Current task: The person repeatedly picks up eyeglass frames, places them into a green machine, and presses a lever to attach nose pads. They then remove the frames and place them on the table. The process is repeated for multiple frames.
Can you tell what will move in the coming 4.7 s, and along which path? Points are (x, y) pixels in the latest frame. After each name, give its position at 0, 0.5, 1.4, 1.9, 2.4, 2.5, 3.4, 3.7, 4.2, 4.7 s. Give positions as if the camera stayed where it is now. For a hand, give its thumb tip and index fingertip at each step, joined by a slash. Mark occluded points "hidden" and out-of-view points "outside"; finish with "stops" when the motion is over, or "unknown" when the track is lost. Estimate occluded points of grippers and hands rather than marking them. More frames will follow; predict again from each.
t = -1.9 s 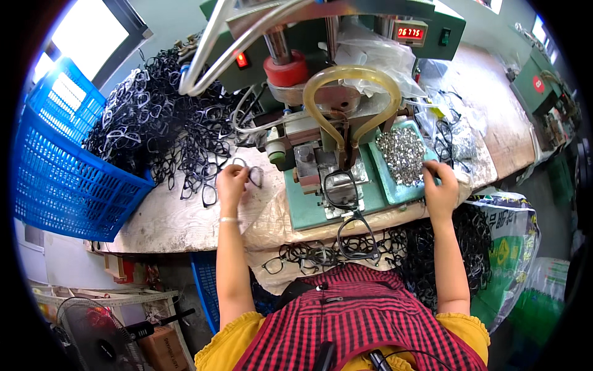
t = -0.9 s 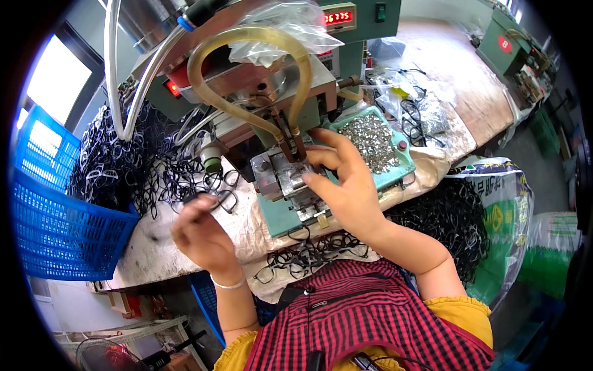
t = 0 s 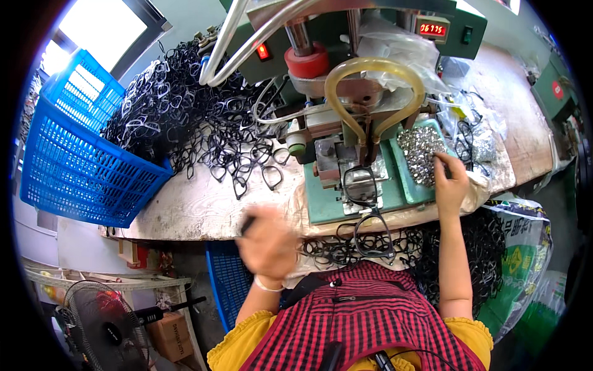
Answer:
black eyeglass frame: (241, 180) (245, 162) (246, 166) (368, 213) (365, 210) (365, 210) (365, 210) (365, 210) hidden hidden
black eyeglass frame: hidden hidden hidden (293, 178) (293, 178) (293, 178) (293, 178) (276, 166) (350, 243) (374, 217)
left hand: (290, 228)/(282, 217) (260, 152)/(253, 154) (249, 171)/(253, 154) (367, 220)/(374, 214) (339, 236)/(344, 224) (284, 227)/(283, 217) (264, 175)/(265, 168) (265, 165)/(263, 165) (323, 210)/(331, 207) (367, 220)/(374, 210)
right hand: (437, 160)/(437, 154) (429, 164)/(429, 157) (369, 161)/(382, 130) (425, 165)/(431, 156) (405, 148)/(405, 140) (422, 157)/(422, 152) (421, 170)/(420, 162) (377, 160)/(386, 141) (381, 170)/(386, 145) (410, 164)/(413, 159)

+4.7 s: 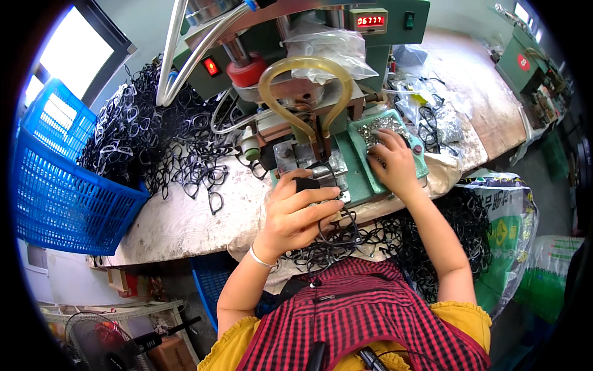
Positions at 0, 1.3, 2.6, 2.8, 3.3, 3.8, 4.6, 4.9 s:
black eyeglass frame: (252, 165) (244, 187) (331, 209) (331, 206) (331, 206) (331, 206) hidden hidden
black eyeglass frame: (214, 193) (214, 193) (214, 193) (214, 193) (212, 196) (226, 188) (322, 225) (334, 206)
left hand: (334, 215)/(338, 204) (232, 178)/(231, 181) (326, 218)/(332, 211) (304, 237)/(309, 229) (214, 182)/(207, 182) (233, 186)/(231, 190) (314, 224)/(323, 213) (332, 217)/(340, 209)
right hand: (373, 157)/(375, 151) (352, 148)/(349, 141) (373, 148)/(373, 145) (391, 142)/(392, 137) (385, 137)/(386, 131) (371, 161)/(371, 151) (345, 160)/(344, 142) (388, 155)/(391, 148)

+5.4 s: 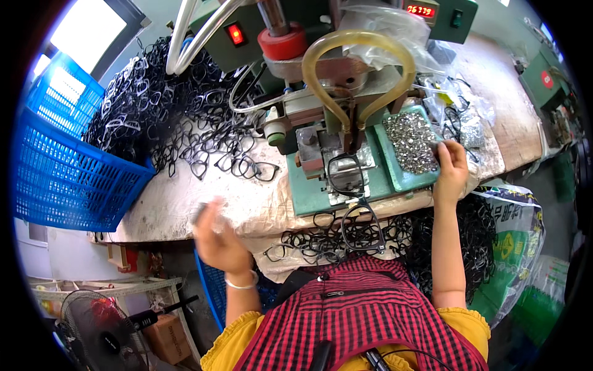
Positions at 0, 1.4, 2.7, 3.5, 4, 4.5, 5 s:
black eyeglass frame: hidden (218, 194) (345, 203) (345, 203) (345, 203) hidden hidden
black eyeglass frame: (256, 170) (256, 170) (256, 170) (214, 157) (221, 173) (342, 241) (352, 200)
left hand: (225, 217)/(220, 203) (224, 159)/(239, 153) (299, 212)/(306, 218) (209, 160)/(205, 156) (213, 168)/(225, 160) (331, 199)/(344, 206) (359, 183)/(369, 197)
right hand: (437, 145)/(437, 141) (353, 149)/(366, 120) (412, 132)/(412, 128) (415, 148)/(415, 141) (359, 146)/(369, 123) (397, 152)/(401, 136) (398, 151)/(400, 139)

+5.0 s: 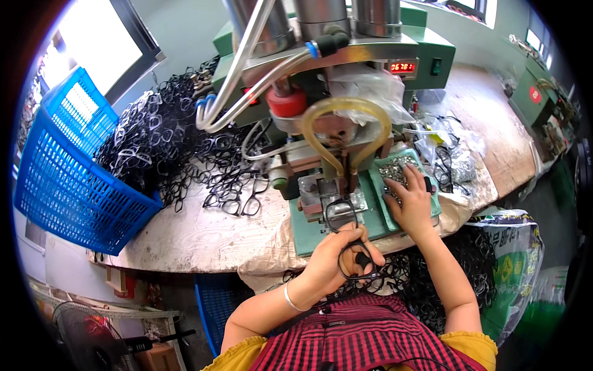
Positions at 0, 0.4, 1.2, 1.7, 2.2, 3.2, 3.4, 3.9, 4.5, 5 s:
black eyeglass frame: (255, 197) (255, 197) (249, 226) (256, 212) (286, 250) (349, 241) (349, 241) (349, 241) (349, 241) hidden
black eyeglass frame: hidden hidden hidden hidden hidden hidden hidden (234, 202) (240, 200) (348, 244)
left hand: (356, 225)/(364, 237) (264, 217)/(268, 216) (248, 215)/(247, 218) (244, 212)/(250, 207) (310, 232)/(319, 226) (242, 229)/(238, 221) (211, 190)/(210, 187) (236, 199)/(233, 198) (242, 201)/(248, 193) (348, 246)/(352, 237)
right hand: (392, 193)/(394, 183) (408, 184)/(409, 180) (398, 193)/(397, 187) (355, 193)/(362, 169) (377, 201)/(380, 175) (408, 180)/(409, 175) (391, 178)/(390, 173) (411, 203)/(411, 197) (352, 192)/(361, 170) (393, 189)/(396, 177)

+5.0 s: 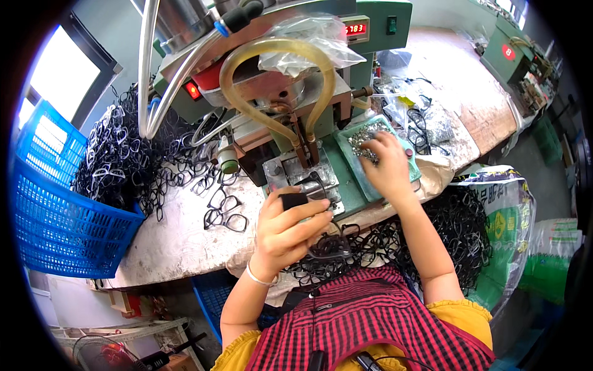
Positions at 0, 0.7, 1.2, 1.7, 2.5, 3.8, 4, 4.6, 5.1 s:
black eyeglass frame: hidden hidden hidden (222, 181) (224, 201) (323, 217) stops
left hand: (323, 224)/(325, 215) (241, 239)/(238, 230) (224, 199)/(222, 194) (227, 186)/(224, 184) (234, 203)/(237, 182) (328, 225)/(334, 216) (333, 227)/(338, 215) (217, 201)/(212, 196) (197, 191)/(195, 192)
right hand: (366, 158)/(366, 145) (387, 150)/(383, 145) (367, 138)/(366, 132) (326, 161)/(328, 147) (308, 174)/(319, 138) (375, 160)/(377, 154) (366, 155)/(364, 148) (366, 141)/(366, 134) (372, 165)/(371, 157)

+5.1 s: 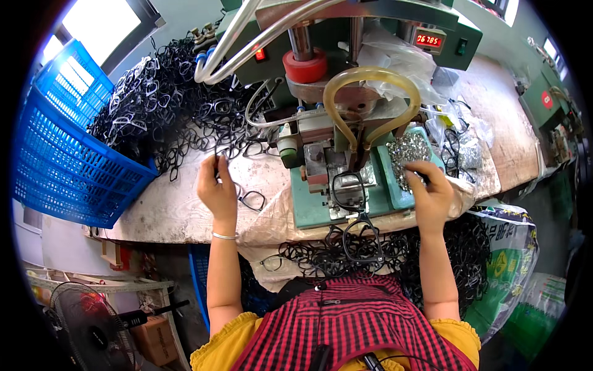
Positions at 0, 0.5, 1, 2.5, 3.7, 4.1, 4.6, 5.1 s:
black eyeglass frame: (218, 165) (253, 175) (344, 232) (356, 216) hidden hidden hidden hidden
black eyeglass frame: (244, 197) (244, 197) (244, 197) (225, 179) (354, 214) (358, 214) (353, 215) (353, 215)
black eyeglass frame: hidden hidden hidden hidden hidden (230, 152) (230, 153) (247, 168)
left hand: (223, 159)/(220, 160) (266, 183)/(271, 175) (349, 222)/(363, 216) (222, 177)/(223, 178) (356, 221)/(363, 216) (355, 235)/(360, 221) (264, 145)/(256, 140) (251, 170)/(247, 171)
right hand: (409, 174)/(409, 166) (363, 165)/(373, 141) (380, 173)/(384, 151) (428, 186)/(432, 179) (407, 170)/(412, 160) (415, 165)/(416, 159) (405, 163)/(407, 155) (414, 180)/(417, 172)

